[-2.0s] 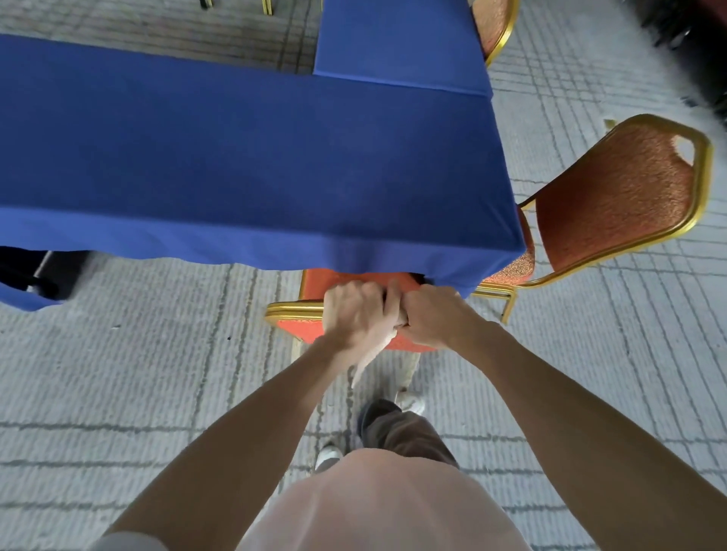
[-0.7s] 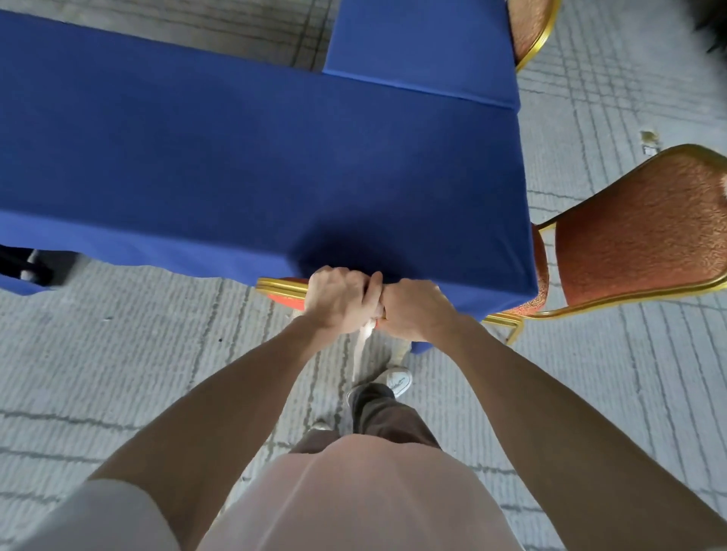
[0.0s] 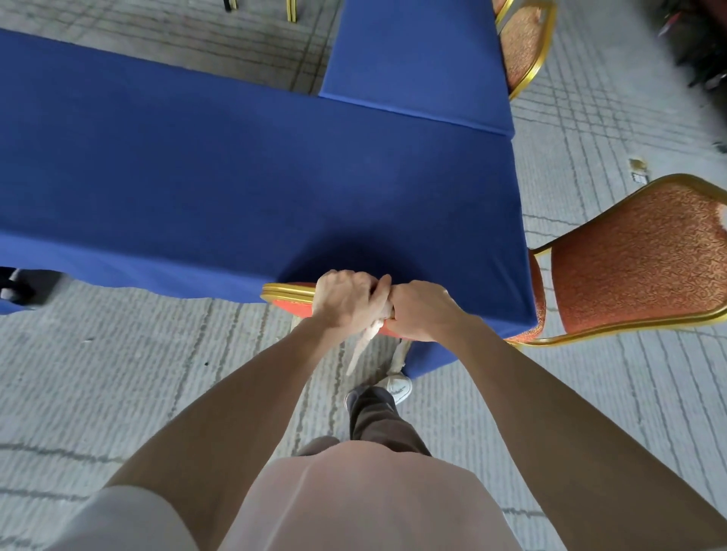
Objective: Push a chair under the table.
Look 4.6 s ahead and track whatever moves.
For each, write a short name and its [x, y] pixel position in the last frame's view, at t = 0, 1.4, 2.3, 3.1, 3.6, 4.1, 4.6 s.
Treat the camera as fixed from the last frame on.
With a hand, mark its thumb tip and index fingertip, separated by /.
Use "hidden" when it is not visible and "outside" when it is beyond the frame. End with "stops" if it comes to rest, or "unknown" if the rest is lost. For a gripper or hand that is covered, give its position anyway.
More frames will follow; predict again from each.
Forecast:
orange gold-framed chair with white ribbon: [352, 310] [295, 320] stops
right hand: [381, 314]/[394, 310] outside unknown

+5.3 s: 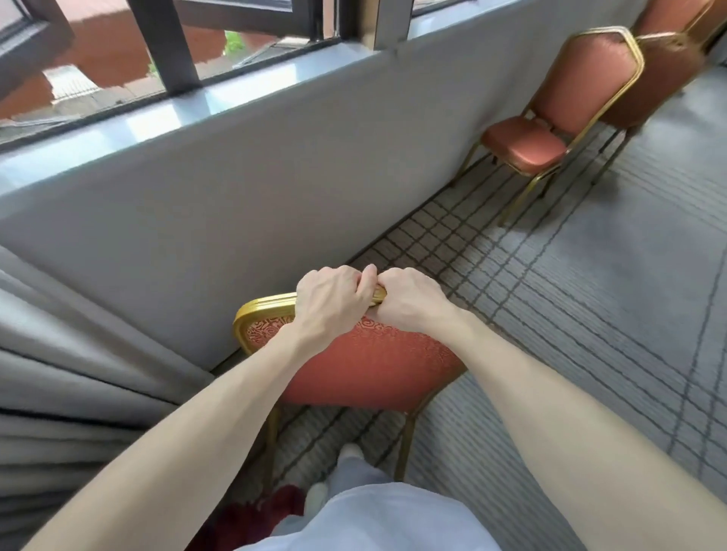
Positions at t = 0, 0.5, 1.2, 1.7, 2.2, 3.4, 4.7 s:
orange gold-framed banquet chair: [358, 364] [362, 306] [498, 310] [600, 392] [589, 460] outside outside
left hand: [368, 264]/[346, 303] [397, 167]/[374, 198] [652, 198]/[632, 207] outside/[725, 338] outside outside unknown
right hand: [363, 303]/[378, 302] [383, 197]/[395, 203] [616, 219]/[626, 219] [705, 340]/[711, 354] [705, 426]/[708, 446] outside unknown

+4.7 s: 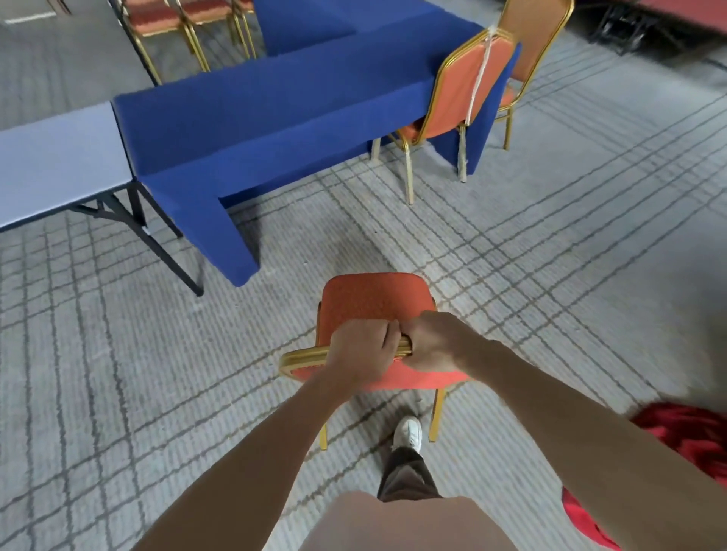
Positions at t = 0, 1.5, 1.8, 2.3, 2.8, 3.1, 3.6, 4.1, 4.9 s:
orange gold-framed banquet chair: [373, 347] [385, 186] [383, 158] [401, 147] [419, 131] [417, 132] [424, 139] [422, 137] [402, 126]
left hand: [394, 321]/[385, 336] [372, 54]/[366, 77] [373, 39]/[369, 60] [417, 61]/[409, 85] [431, 37]/[426, 62] [423, 37]/[419, 60] [434, 49]/[437, 66] [435, 47]/[431, 69] [414, 43]/[407, 67]
right hand: [398, 351]/[402, 348] [374, 78]/[378, 82] [375, 53]/[381, 56] [417, 80]/[420, 84] [435, 54]/[437, 56] [428, 52]/[430, 53] [441, 65]/[439, 69] [440, 67]/[447, 61] [416, 59]/[415, 65]

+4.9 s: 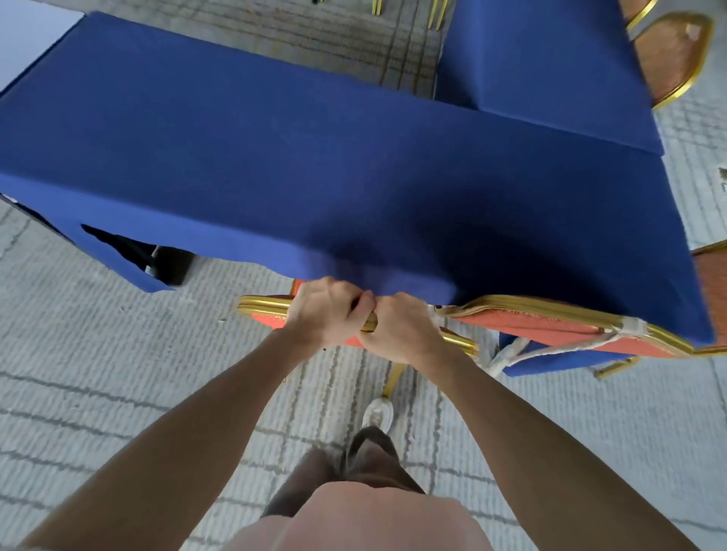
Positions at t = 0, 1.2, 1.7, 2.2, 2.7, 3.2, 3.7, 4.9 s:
orange gold-framed banquet chair: [358, 327] [372, 288] [376, 285] [361, 280] [361, 280] hidden hidden hidden
left hand: [369, 293]/[355, 301] [379, 236]/[360, 259] [378, 233]/[358, 258] [345, 190]/[346, 212] outside/[10, 224] unknown
right hand: [357, 318]/[368, 312] [378, 265]/[390, 270] [374, 269]/[388, 268] [367, 221]/[356, 214] [24, 203]/[6, 199] unknown

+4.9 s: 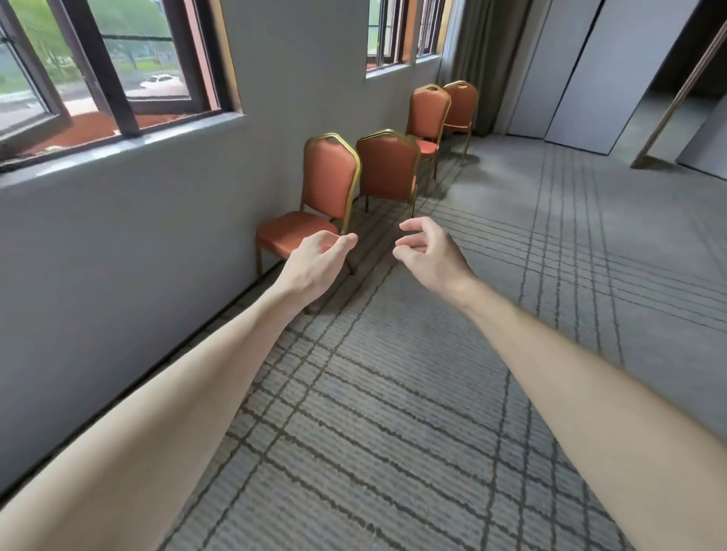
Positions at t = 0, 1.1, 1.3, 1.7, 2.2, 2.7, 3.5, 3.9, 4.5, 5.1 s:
orange gold-framed banquet chair: [316, 204] [316, 204] [316, 204] [316, 204] [316, 204] [320, 205] [307, 213] [320, 222] [290, 226] [265, 253]
left hand: [354, 232]/[350, 246] [374, 100]/[372, 110] [380, 94]/[378, 105] [383, 99]/[381, 106] [355, 104]/[352, 110] [335, 121]/[335, 126] [324, 127]/[327, 131] [316, 126]/[320, 138] [277, 126]/[287, 134] [218, 159]/[232, 163]
right hand: [396, 248]/[399, 229] [393, 113]/[395, 107] [398, 108]/[400, 103] [404, 107]/[404, 104] [378, 104]/[374, 101] [347, 116]/[337, 114] [328, 129]/[325, 128] [325, 129]/[322, 127] [281, 136]/[280, 130] [231, 161]/[224, 159]

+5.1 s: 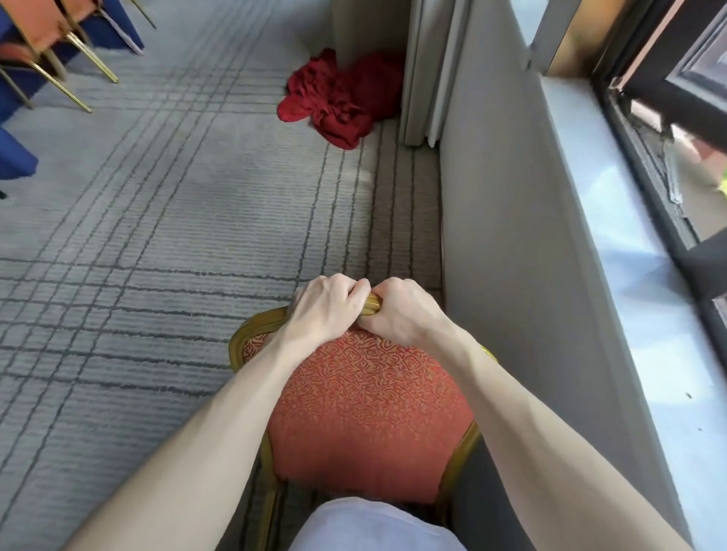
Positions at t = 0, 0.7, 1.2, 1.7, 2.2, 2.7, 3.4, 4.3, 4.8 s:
orange gold-framed banquet chair: [366, 409] [324, 300] [287, 231] [264, 213] [245, 187] [208, 148] [180, 119] [146, 100] [139, 96]
left hand: [366, 278]/[348, 308] [279, 133]/[274, 160] [256, 101]/[255, 125] [186, 40]/[187, 60] [141, 3]/[144, 29] outside outside outside outside
right hand: [354, 312]/[381, 314] [277, 158]/[289, 155] [267, 117]/[270, 119] [204, 62]/[206, 61] [151, 28]/[159, 32] outside outside outside outside

